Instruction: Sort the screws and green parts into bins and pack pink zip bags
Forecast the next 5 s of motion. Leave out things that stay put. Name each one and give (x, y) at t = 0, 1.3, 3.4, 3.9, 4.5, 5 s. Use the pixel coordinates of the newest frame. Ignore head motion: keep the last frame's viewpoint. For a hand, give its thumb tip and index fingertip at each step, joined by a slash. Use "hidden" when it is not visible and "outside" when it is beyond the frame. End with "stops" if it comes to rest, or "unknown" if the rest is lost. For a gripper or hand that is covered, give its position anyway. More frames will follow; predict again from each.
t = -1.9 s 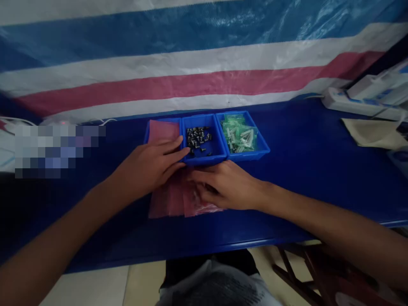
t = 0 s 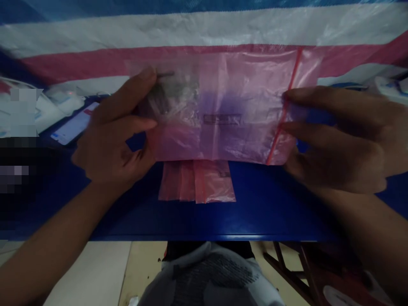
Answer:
pink zip bag with parts: (223, 107) (170, 116) hidden hidden hidden hidden
pink zip bag with parts: (214, 181) (213, 175) (166, 85) (221, 152) (224, 111) (226, 111)
left hand: (168, 129)/(154, 120) (161, 112)/(154, 97) (169, 97)/(159, 92) (205, 182)/(209, 146) unknown
right hand: (273, 136)/(268, 136) (221, 170)/(209, 178) (196, 233)/(176, 192) (228, 143)/(228, 147) (287, 125)/(286, 106) (280, 121)/(273, 137)

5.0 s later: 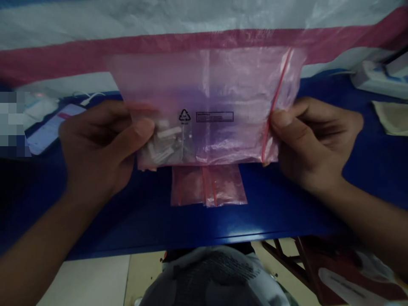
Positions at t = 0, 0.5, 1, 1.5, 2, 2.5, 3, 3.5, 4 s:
pink zip bag with parts: (207, 109) (199, 147) (153, 111) (156, 111) (157, 111) (162, 114) stops
pink zip bag with parts: (224, 185) (224, 185) (224, 185) (224, 185) (214, 178) (221, 162) (220, 128) (220, 115) (215, 114)
left hand: (169, 125)/(154, 113) (182, 145)/(178, 145) (136, 101)/(111, 68) (146, 132)/(161, 119) (156, 128)/(169, 125) (161, 134)/(170, 123) (189, 189)/(214, 135) (186, 154)/(176, 133) (177, 132)/(167, 119)
right hand: (269, 116)/(262, 135) (233, 158)/(222, 155) (244, 141)/(226, 141) (234, 161)/(215, 171) (215, 187)/(205, 188) (231, 181)/(208, 178) (236, 178)/(233, 127) (247, 145)/(249, 119) (243, 135)/(252, 135)

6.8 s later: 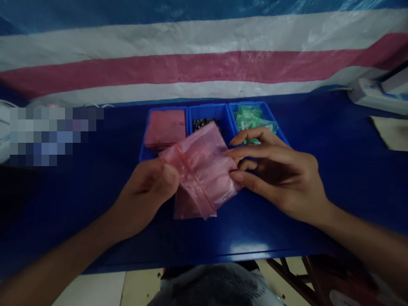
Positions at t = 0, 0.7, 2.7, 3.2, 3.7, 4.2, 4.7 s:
pink zip bag with parts: (203, 168) (163, 127) (168, 119) (168, 119) (168, 119) (168, 119) hidden
pink zip bag with parts: (190, 207) (190, 207) (225, 154) (225, 144) (227, 161) (205, 154) (160, 119)
left hand: (210, 176)/(193, 181) (164, 146)/(163, 117) unknown
right hand: (232, 175)/(223, 161) (214, 206)/(202, 198) (259, 150)/(259, 132) (264, 169)/(269, 147) (264, 149)/(265, 159) (233, 171)/(220, 170) (234, 165)/(218, 164)

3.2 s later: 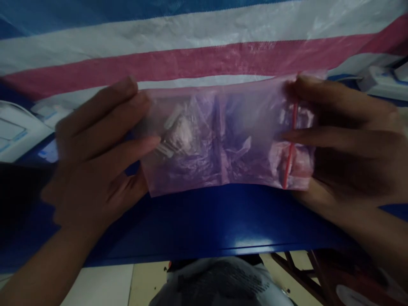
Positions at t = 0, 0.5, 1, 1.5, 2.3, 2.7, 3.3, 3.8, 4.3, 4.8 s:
pink zip bag with parts: (226, 136) (228, 154) (206, 148) (160, 115) (167, 118) stops
right hand: (267, 162)/(271, 138) (267, 140)/(268, 150) (235, 164)/(221, 164) (236, 159)/(220, 158) (246, 156)/(230, 160) (242, 152)/(230, 147) (239, 153)/(227, 152) (234, 155)/(227, 149) (236, 151)/(227, 149) (254, 145)/(234, 147)

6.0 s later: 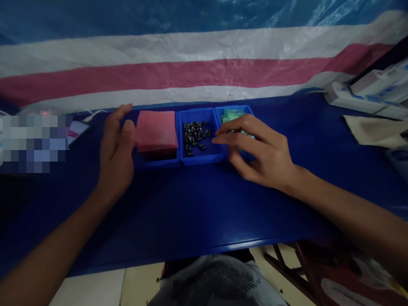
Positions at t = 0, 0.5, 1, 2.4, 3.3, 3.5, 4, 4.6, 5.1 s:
stack of pink zip bags: (156, 136) (146, 142) (143, 113) (197, 204) (205, 197) (206, 196) (198, 198) (202, 196) (205, 195)
left hand: (132, 124)/(131, 107) (106, 128)/(135, 114) (95, 118)/(129, 109) (229, 232)/(222, 195) (179, 224)/(177, 193) (154, 208)/(140, 186) (144, 211)/(139, 190) (211, 227)/(215, 193) (254, 218)/(246, 190)
right hand: (227, 146)/(208, 145) (159, 143)/(132, 123) (146, 130)/(137, 105) (243, 230)/(236, 198) (230, 224)/(219, 190) (208, 229)/(193, 193) (178, 237)/(158, 199) (265, 215)/(252, 190) (282, 209)/(261, 192)

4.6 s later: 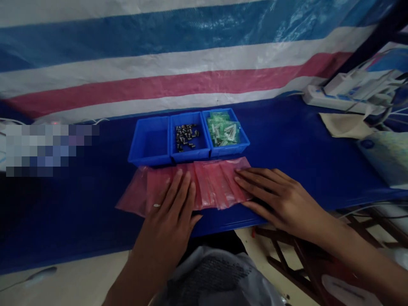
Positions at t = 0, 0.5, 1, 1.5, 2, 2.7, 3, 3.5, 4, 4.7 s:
stack of pink zip bags: (189, 185) (193, 185) (193, 184) (191, 185) (196, 184) (198, 185) (196, 186) (197, 185) (199, 184) (193, 185)
left hand: (197, 211)/(198, 180) (235, 203)/(229, 180) (223, 201)/(227, 183) (209, 204)/(211, 179) (181, 213)/(185, 188) (141, 210)/(143, 196) (147, 210)/(148, 196) (145, 200)/(141, 186) (138, 214)/(134, 189) (165, 212)/(167, 189)
right hand: (244, 199)/(234, 179) (260, 194)/(239, 179) (247, 191)/(236, 178) (236, 198)/(223, 184) (213, 207)/(198, 188) (175, 208)/(165, 198) (176, 199)/(159, 189) (167, 213)/(153, 198) (156, 213)/(149, 195) (239, 194)/(223, 178)

